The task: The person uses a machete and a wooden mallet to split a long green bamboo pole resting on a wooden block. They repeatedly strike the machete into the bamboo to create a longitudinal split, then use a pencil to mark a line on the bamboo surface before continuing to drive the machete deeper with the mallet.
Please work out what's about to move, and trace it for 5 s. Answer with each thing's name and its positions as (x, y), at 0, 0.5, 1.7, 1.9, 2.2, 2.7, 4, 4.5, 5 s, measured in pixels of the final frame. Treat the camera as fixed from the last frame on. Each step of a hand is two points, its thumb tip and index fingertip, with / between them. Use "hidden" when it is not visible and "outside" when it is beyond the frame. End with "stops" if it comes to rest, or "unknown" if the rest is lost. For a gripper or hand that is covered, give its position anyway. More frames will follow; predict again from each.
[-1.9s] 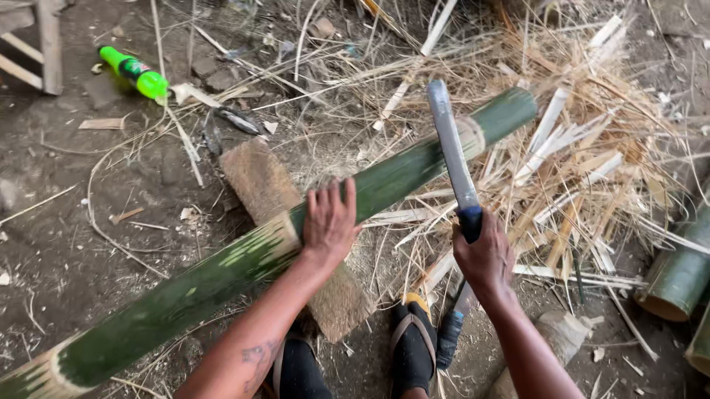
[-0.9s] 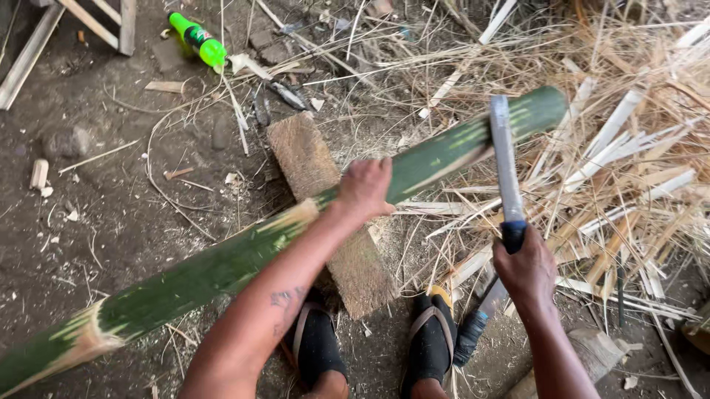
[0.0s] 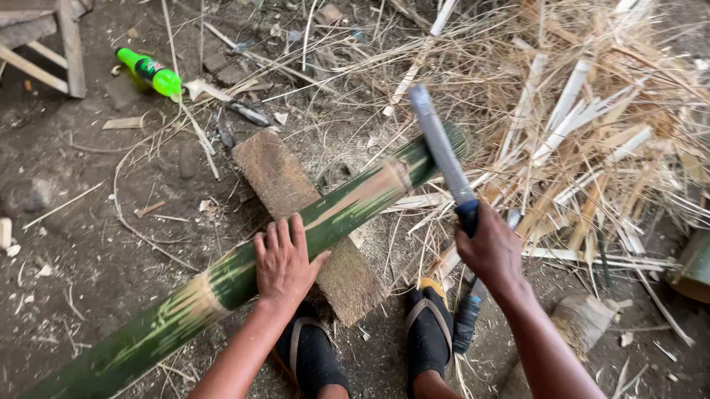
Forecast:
long green bamboo pole: (246, 269) (242, 269) (248, 263) (252, 267) (250, 260) (251, 262) (275, 243) (275, 242) (279, 248)
machete with blue wrapped handle: (444, 158) (386, 175) (418, 149) (373, 197) (409, 154) (391, 190) (441, 127) (445, 146) (443, 140)
left hand: (329, 252)/(293, 206) (333, 245)/(292, 212) (335, 242)/(293, 209) (332, 244)/(293, 211) (333, 244)/(292, 211) (329, 244)/(289, 211) (373, 213)/(342, 175) (376, 215)/(346, 176) (379, 213)/(352, 182)
right hand: (460, 224)/(474, 213) (427, 235)/(436, 224) (446, 217)/(456, 212) (435, 225)/(440, 222) (447, 214)/(456, 201) (449, 221)/(460, 216) (435, 187)/(448, 179) (439, 199)/(448, 205) (444, 191)/(455, 195)

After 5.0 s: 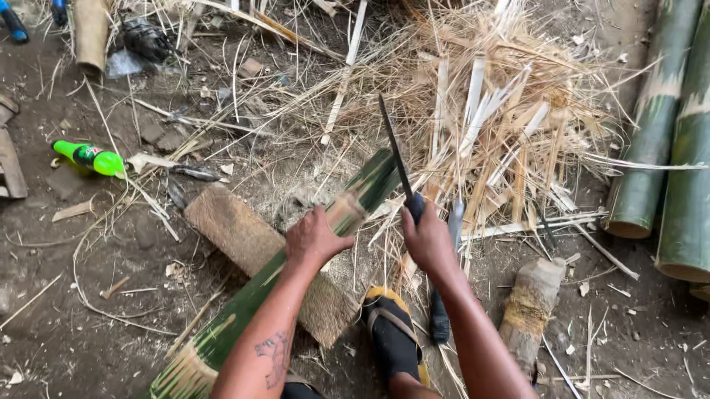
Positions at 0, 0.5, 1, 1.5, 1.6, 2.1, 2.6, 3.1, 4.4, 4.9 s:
long green bamboo pole: (262, 286) (253, 283) (245, 277) (238, 289) (231, 292) (249, 295) (249, 297) (238, 299) (236, 300) (255, 307)
machete with blue wrapped handle: (399, 164) (396, 144) (393, 146) (391, 138) (393, 171) (386, 153) (399, 185) (395, 207) (371, 159) (407, 243)
left hand: (353, 238)/(324, 212) (352, 238)/(323, 214) (345, 231)/(317, 206) (343, 229)/(322, 213) (339, 228)/(325, 215) (348, 244)/(312, 198) (352, 247)/(324, 207) (339, 241)/(319, 216) (340, 246)/(312, 205) (355, 256)/(327, 216)
right hand: (407, 210)/(419, 211) (400, 193)/(414, 197) (399, 202)/(411, 201) (397, 194)/(413, 192) (398, 225)/(410, 224) (390, 197)/(403, 197) (404, 242)/(414, 243) (398, 257)/(416, 250) (381, 223)/(397, 222) (414, 289)/(430, 275)

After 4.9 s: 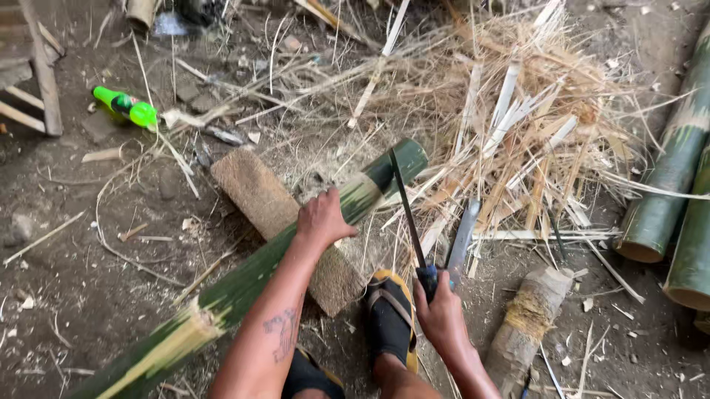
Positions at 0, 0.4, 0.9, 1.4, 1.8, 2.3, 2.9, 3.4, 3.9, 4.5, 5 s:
long green bamboo pole: (253, 275) (239, 274) (253, 265) (254, 272) (233, 272) (235, 259) (213, 267) (205, 270) (217, 281) (226, 295) (226, 295)
machete with blue wrapped handle: (412, 227) (393, 190) (376, 139) (402, 204) (393, 220) (381, 160) (377, 207) (360, 164) (448, 155) (399, 181) outside
wooden log mallet: (526, 325) (526, 325) (526, 325) (526, 325) (526, 325) (526, 325) (526, 325) (526, 325) (526, 325) (526, 325) (586, 366)
left hand: (356, 236)/(332, 193) (344, 226)/(327, 194) (322, 214)/(319, 169) (357, 231)/(333, 191) (343, 225)/(329, 197) (345, 221)/(321, 178) (325, 213)/(314, 191) (330, 207)/(307, 173) (341, 223)/(317, 170) (359, 215)/(341, 163) outside
right hand: (414, 273)/(431, 261) (398, 249)/(411, 247) (377, 192)/(395, 188) (408, 263)/(422, 258) (399, 272)/(416, 266) (390, 232)/(402, 229) (385, 263)/(401, 258) (371, 220)/(390, 218) (472, 191)/(472, 179) (417, 192)/(402, 190) (631, 302)/(634, 288)

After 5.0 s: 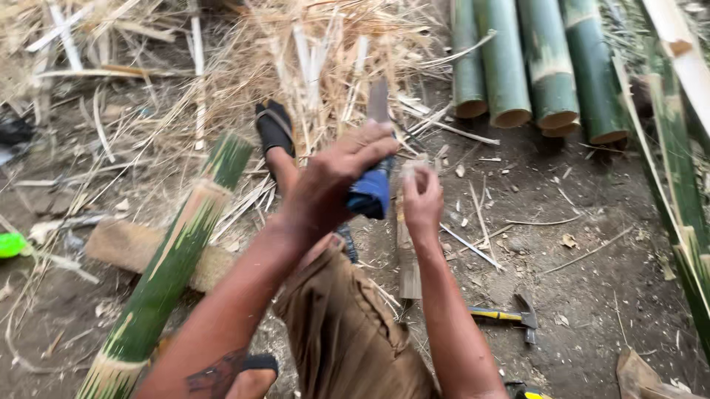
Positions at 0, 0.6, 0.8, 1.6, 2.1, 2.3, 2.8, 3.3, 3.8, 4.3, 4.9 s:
machete with blue wrapped handle: (375, 150) (201, 161) (133, 122) (151, 87) (148, 89) (147, 83) (169, 89) (176, 100) (158, 126) (129, 154) (122, 156)
wooden log mallet: (410, 238) (433, 179) (381, 73) (273, 125) (274, 129) (273, 124) (277, 136) (287, 104) (273, 109) (288, 104) (222, 203)
left hand: (377, 180)/(395, 142) (237, 154)/(209, 124) (171, 106)/(149, 97) (136, 60)/(139, 59) (135, 63)/(140, 65) (132, 54)/(137, 60) (150, 32)/(163, 45) (160, 68)/(165, 74) (143, 98)/(142, 98) (83, 108)/(108, 128) (123, 109)/(130, 117)
right hand: (407, 179)/(417, 169) (433, 201)/(428, 205) (375, 150)/(383, 118) (276, 169)/(302, 143) (279, 172)/(310, 138) (280, 167)/(310, 138) (293, 162)/(300, 114) (288, 141)/(306, 111) (274, 162)/(282, 125) (285, 147)/(306, 120) (230, 231)/(236, 196)

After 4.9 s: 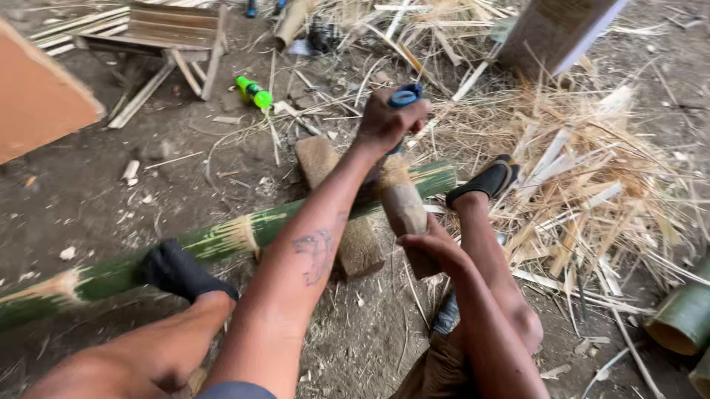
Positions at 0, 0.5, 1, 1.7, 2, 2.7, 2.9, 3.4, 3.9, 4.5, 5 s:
long green bamboo pole: (235, 235) (235, 235) (235, 235) (235, 235) (235, 235) (235, 235) (235, 235) (201, 252) (229, 241) stops
machete with blue wrapped handle: (390, 139) (335, 168) (255, 183) (262, 175) (169, 192) (127, 207) (145, 195) (270, 195) (313, 181) (290, 175) (256, 157)
wooden log mallet: (404, 211) (412, 188) (509, 152) (328, 217) (366, 187) (325, 194) (244, 244) (328, 234) (463, 183) (364, 225) (301, 231)
left hand: (424, 108)/(419, 115) (331, 130)/(332, 133) (246, 138)/(255, 150) (256, 134)/(260, 141) (132, 151)/(135, 162) (64, 158)/(74, 174) (126, 149)/(134, 164) (284, 169)/(281, 182) (296, 158)/(300, 164) (296, 121)/(296, 133) (271, 134)/(272, 148)
right hand: (399, 240)/(416, 213) (382, 222)/(401, 197) (445, 180)/(445, 181) (319, 239)/(333, 226) (361, 226)/(362, 216) (262, 244)/(286, 217) (246, 291)/(259, 259) (328, 285)/(352, 249) (438, 229)/(443, 216) (370, 257)/(373, 231) (303, 254)/(320, 232)

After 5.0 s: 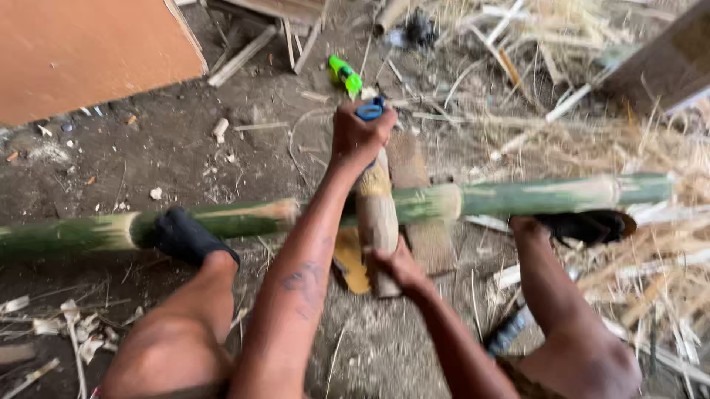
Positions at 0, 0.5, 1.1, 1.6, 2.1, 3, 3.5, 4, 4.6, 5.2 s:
long green bamboo pole: (344, 211) (344, 211) (344, 211) (344, 211) (304, 207) (333, 205) stops
machete with blue wrapped handle: (366, 139) (281, 146) (270, 156) (208, 165) (292, 183) (397, 145) (314, 157) (253, 168) (206, 181) (190, 156)
wooden log mallet: (377, 219) (476, 183) (384, 205) (372, 202) (379, 227) (403, 232) (545, 181) (542, 174) (451, 173) (297, 219)
left hand: (388, 119)/(384, 133) (261, 91)/(262, 101) (247, 99)/(248, 109) (168, 102)/(171, 115) (346, 141)/(332, 152) (418, 135)/(407, 149) (287, 115)/(294, 128) (204, 109)/(207, 125) (147, 140)/(154, 154) (161, 100)/(169, 120)
right hand: (377, 242)/(393, 225) (426, 188)/(432, 187) (344, 224)/(347, 221) (308, 234)/(319, 230) (371, 266)/(390, 234) (404, 249)/(423, 223) (468, 192)/(476, 191) (470, 184)/(464, 189) (386, 198)/(391, 196) (281, 242)/(299, 233)

